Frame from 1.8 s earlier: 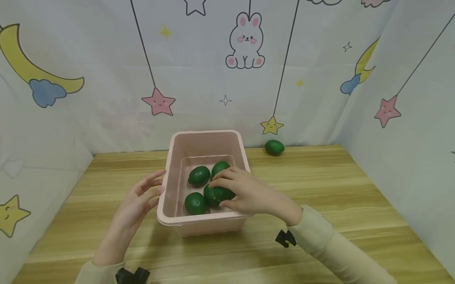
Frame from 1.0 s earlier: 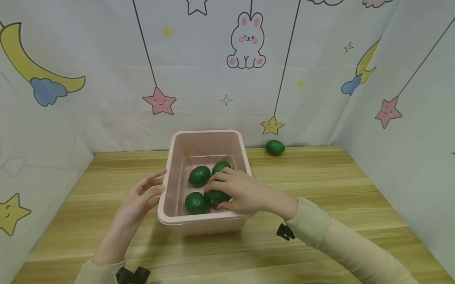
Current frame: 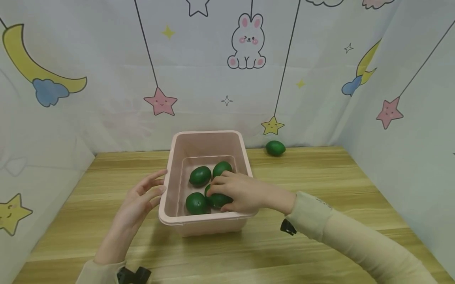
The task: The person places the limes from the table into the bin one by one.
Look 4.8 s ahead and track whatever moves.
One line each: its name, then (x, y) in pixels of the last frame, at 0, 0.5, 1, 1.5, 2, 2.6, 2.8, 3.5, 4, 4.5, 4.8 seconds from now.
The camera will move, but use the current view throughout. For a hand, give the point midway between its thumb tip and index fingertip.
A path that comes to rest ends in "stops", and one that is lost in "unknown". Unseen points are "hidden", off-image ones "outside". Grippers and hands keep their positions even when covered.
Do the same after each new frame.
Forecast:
green lime: (222, 200) (222, 200) (223, 203) (227, 207) stops
right hand: (211, 202) (211, 202) (210, 201) (213, 200) (214, 198) (216, 193) (217, 190) (221, 183) (224, 179) (228, 176) (230, 174)

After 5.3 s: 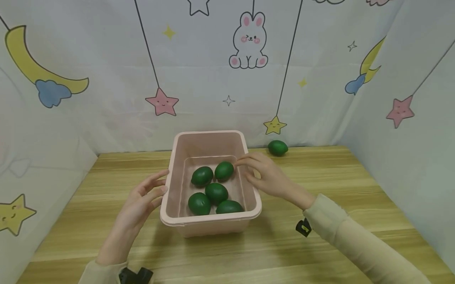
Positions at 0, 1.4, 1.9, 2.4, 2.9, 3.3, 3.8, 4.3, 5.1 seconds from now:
right hand: (236, 168) (250, 152) (254, 149) (255, 149) (255, 148) (257, 148) (261, 147) (264, 148) (267, 148)

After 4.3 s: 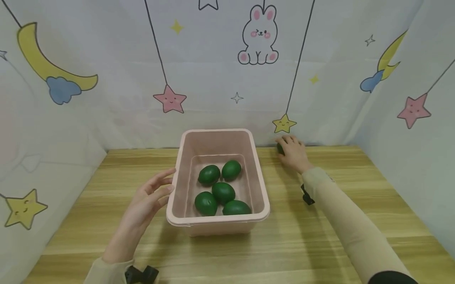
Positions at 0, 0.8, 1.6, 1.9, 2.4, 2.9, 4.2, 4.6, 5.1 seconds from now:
right hand: (272, 147) (275, 147) (277, 146) (277, 146) (277, 146) (280, 146) (279, 152) stops

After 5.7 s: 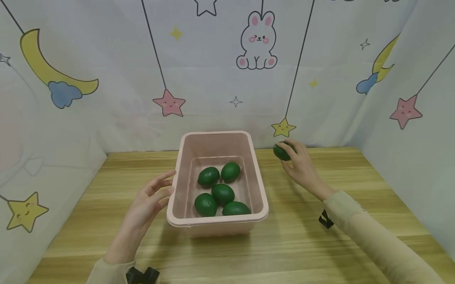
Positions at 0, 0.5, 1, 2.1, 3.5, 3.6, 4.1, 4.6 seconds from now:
green lime: (284, 151) (279, 147) (277, 146) (273, 135) (246, 131) (244, 132) (231, 139) (218, 142)
right hand: (275, 152) (270, 150) (268, 148) (264, 138) (238, 135) (236, 136) (223, 143) (210, 148)

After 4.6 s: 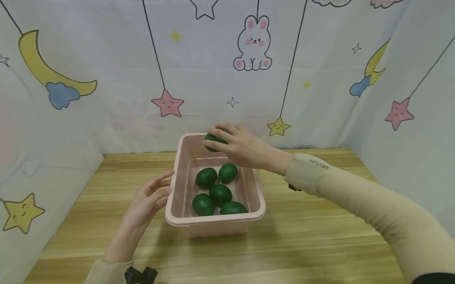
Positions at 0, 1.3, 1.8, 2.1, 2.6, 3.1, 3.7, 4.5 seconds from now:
green lime: (217, 140) (206, 149) (206, 149) (205, 150) (203, 153) (204, 167) stops
right hand: (210, 146) (201, 153) (201, 153) (198, 155) (196, 156) (200, 154) (204, 156) unknown

